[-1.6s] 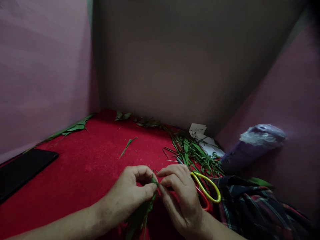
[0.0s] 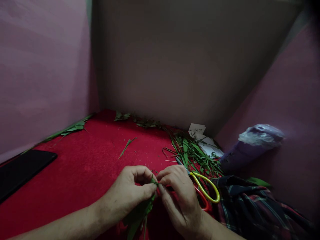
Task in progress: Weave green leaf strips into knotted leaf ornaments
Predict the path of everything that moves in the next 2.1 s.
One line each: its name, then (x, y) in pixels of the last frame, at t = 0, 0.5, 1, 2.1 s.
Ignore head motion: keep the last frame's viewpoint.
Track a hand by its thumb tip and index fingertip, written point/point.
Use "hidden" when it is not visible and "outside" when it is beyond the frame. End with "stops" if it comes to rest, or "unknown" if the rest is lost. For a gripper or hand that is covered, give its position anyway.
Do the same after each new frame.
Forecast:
partly woven green leaf ornament: (142, 209) (142, 208) (141, 206) (136, 186)
left hand: (159, 187)/(156, 188) (160, 187)/(156, 187) (157, 183)/(153, 185) (149, 167)/(144, 171)
right hand: (164, 188)/(159, 190) (165, 186)/(161, 190) (166, 184)/(161, 188) (175, 155)/(171, 153)

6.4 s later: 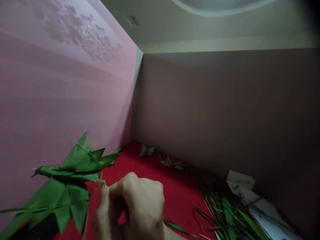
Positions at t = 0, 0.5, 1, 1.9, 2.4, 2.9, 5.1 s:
partly woven green leaf ornament: hidden hidden (160, 239) outside outside outside (170, 229)
finished winged leaf ornament: (67, 180) (98, 149) (154, 183) (164, 173) (155, 175) (151, 174) (173, 160)
right hand: (115, 197)/(113, 221) (126, 158)/(126, 168) (167, 196)/(165, 203) (174, 173)/(175, 169) (164, 172)/(165, 168) (160, 173)/(161, 168) (174, 153)/(175, 150)

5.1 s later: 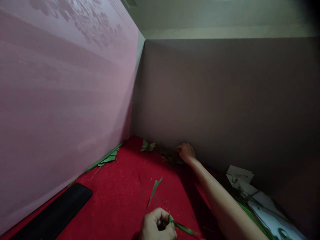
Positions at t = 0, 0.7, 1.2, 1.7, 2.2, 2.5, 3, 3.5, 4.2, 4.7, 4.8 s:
partly woven green leaf ornament: (176, 225) outside outside outside outside outside outside outside outside outside outside
left hand: (173, 224)/(171, 226) outside outside outside outside outside outside (186, 234)/(179, 229) (188, 235)/(180, 227) outside outside
right hand: (177, 148)/(177, 145) outside outside outside outside outside outside (221, 229)/(221, 232) outside outside outside

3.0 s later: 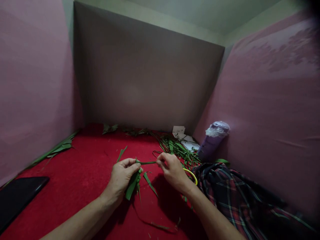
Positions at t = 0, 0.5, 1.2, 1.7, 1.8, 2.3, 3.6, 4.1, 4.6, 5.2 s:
partly woven green leaf ornament: (134, 179) (130, 177) (131, 175) (136, 178) (137, 178) (139, 180) (142, 182) (137, 181) (139, 183) (139, 183)
thin metal needle: hidden hidden hidden (154, 168) (155, 169) (155, 171) (155, 173) (145, 170) stops
left hand: (143, 164)/(140, 166) (138, 160)/(135, 161) (138, 158)/(135, 159) (144, 164)/(141, 165) (145, 164)/(142, 166) (146, 167)/(144, 169) (149, 168)/(146, 171) (145, 164)/(143, 165) (147, 166)/(145, 168) (147, 166)/(146, 167)
right hand: (159, 161)/(159, 165) (163, 157)/(164, 159) (161, 155)/(158, 158) (153, 166)/(151, 164) (154, 166)/(152, 164) (155, 168)/(153, 168) (155, 169)/(152, 170) (149, 174)/(146, 176) (148, 173)/(146, 175) (149, 173)/(146, 174)

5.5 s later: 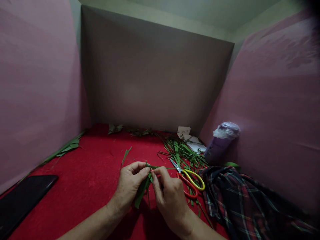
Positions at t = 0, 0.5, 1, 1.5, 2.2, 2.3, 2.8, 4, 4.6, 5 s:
partly woven green leaf ornament: (144, 186) (145, 186) (148, 182) (149, 181) (149, 182) (149, 182) (151, 179) (147, 175) (142, 179) (140, 178)
thin metal needle: (151, 171) (153, 171) (153, 170) (154, 170) (154, 170) hidden hidden (162, 161) (165, 168) (166, 172)
left hand: (152, 167)/(151, 169) (154, 169)/(153, 170) (153, 170)/(154, 169) (153, 171)/(155, 172) (154, 172)/(155, 172) (153, 172)/(154, 172) (152, 172)/(154, 174) (151, 170)/(152, 172) (146, 163)/(144, 163) (146, 161)/(143, 161)
right hand: (154, 175)/(151, 177) (154, 175)/(151, 177) (155, 175)/(151, 178) (154, 175)/(152, 182) (154, 174)/(154, 182) (154, 174)/(154, 182) (154, 176)/(153, 182) (163, 166)/(162, 174) (184, 148)/(182, 154) (172, 155)/(168, 154)

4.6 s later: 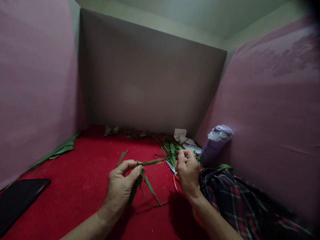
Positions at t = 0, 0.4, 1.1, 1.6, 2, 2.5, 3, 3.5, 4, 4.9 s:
partly woven green leaf ornament: (138, 181) (136, 181) (144, 180) (146, 186) (145, 188) (142, 191) (144, 194) (145, 194) (147, 191) (148, 190)
left hand: (142, 166)/(140, 165) (142, 164)/(139, 164) (147, 172)/(148, 175) (153, 174)/(151, 177) (152, 173)/(152, 179) (152, 173)/(152, 180) (155, 176)/(155, 184) (156, 178)/(154, 187) (153, 178)/(152, 189) (151, 177)/(153, 185)
right hand: (180, 151)/(177, 156) (168, 158)/(164, 156) (154, 172)/(152, 172) (157, 171)/(155, 173) (157, 171)/(155, 174) (157, 169)/(156, 175) (155, 171)/(153, 176) (156, 174)/(154, 177) stops

